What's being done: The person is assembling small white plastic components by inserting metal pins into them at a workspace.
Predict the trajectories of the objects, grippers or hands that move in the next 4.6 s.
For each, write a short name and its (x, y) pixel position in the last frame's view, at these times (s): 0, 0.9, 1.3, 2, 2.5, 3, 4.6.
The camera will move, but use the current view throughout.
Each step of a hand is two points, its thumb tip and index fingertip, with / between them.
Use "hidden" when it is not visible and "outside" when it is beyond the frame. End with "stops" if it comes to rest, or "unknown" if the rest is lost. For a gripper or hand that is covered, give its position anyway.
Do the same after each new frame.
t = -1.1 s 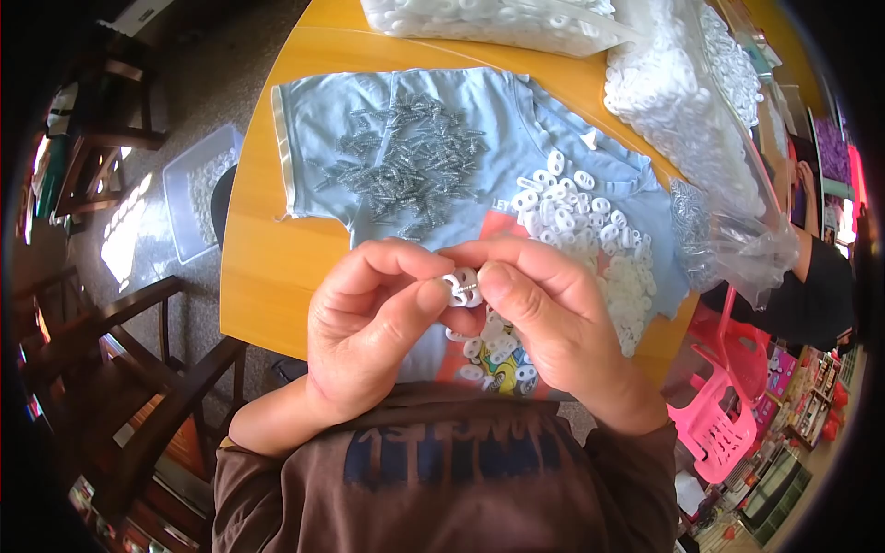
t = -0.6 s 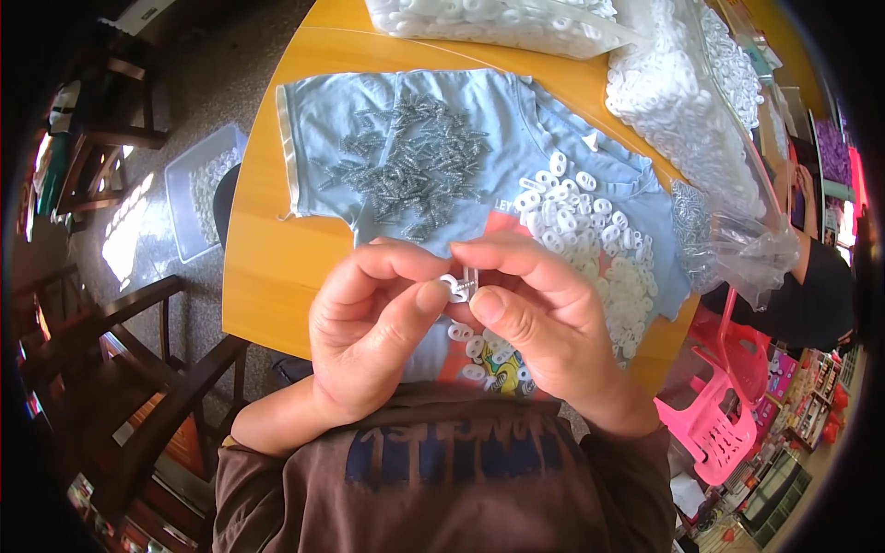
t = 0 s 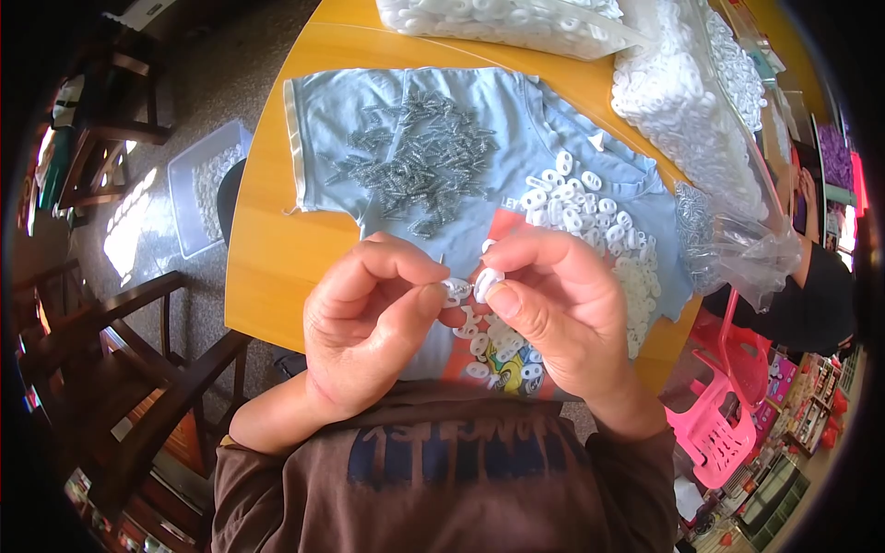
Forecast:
white oval plastic piece with metal pin: (455, 289) (459, 284) (458, 282) (467, 296) (476, 324) (487, 347) hidden
white oval plastic piece: (487, 285) (474, 288) (475, 283) (482, 285) (484, 310) (492, 335) hidden
left hand: (431, 299)/(436, 281) (447, 303)/(447, 278) (443, 298)/(455, 287) (447, 312)/(463, 285) (460, 336)/(468, 291) (462, 364)/(466, 326) (132, 220)/(124, 210)
right hand: (503, 298)/(489, 259) (483, 304)/(473, 276) (488, 290)/(481, 266) (494, 304)/(488, 254) (499, 330)/(488, 286) (480, 363)/(486, 313) (529, 300)/(528, 268)

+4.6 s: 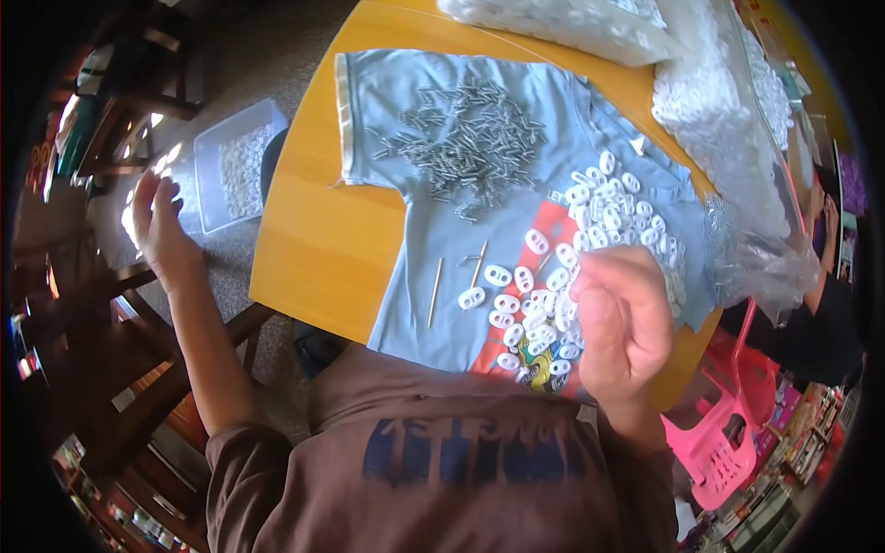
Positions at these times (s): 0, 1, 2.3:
left hand: (165, 179)/(157, 169) (458, 270)/(476, 255) (512, 296)/(534, 281)
right hand: (580, 290)/(583, 259) (588, 268)/(593, 243) (571, 298)/(569, 291)

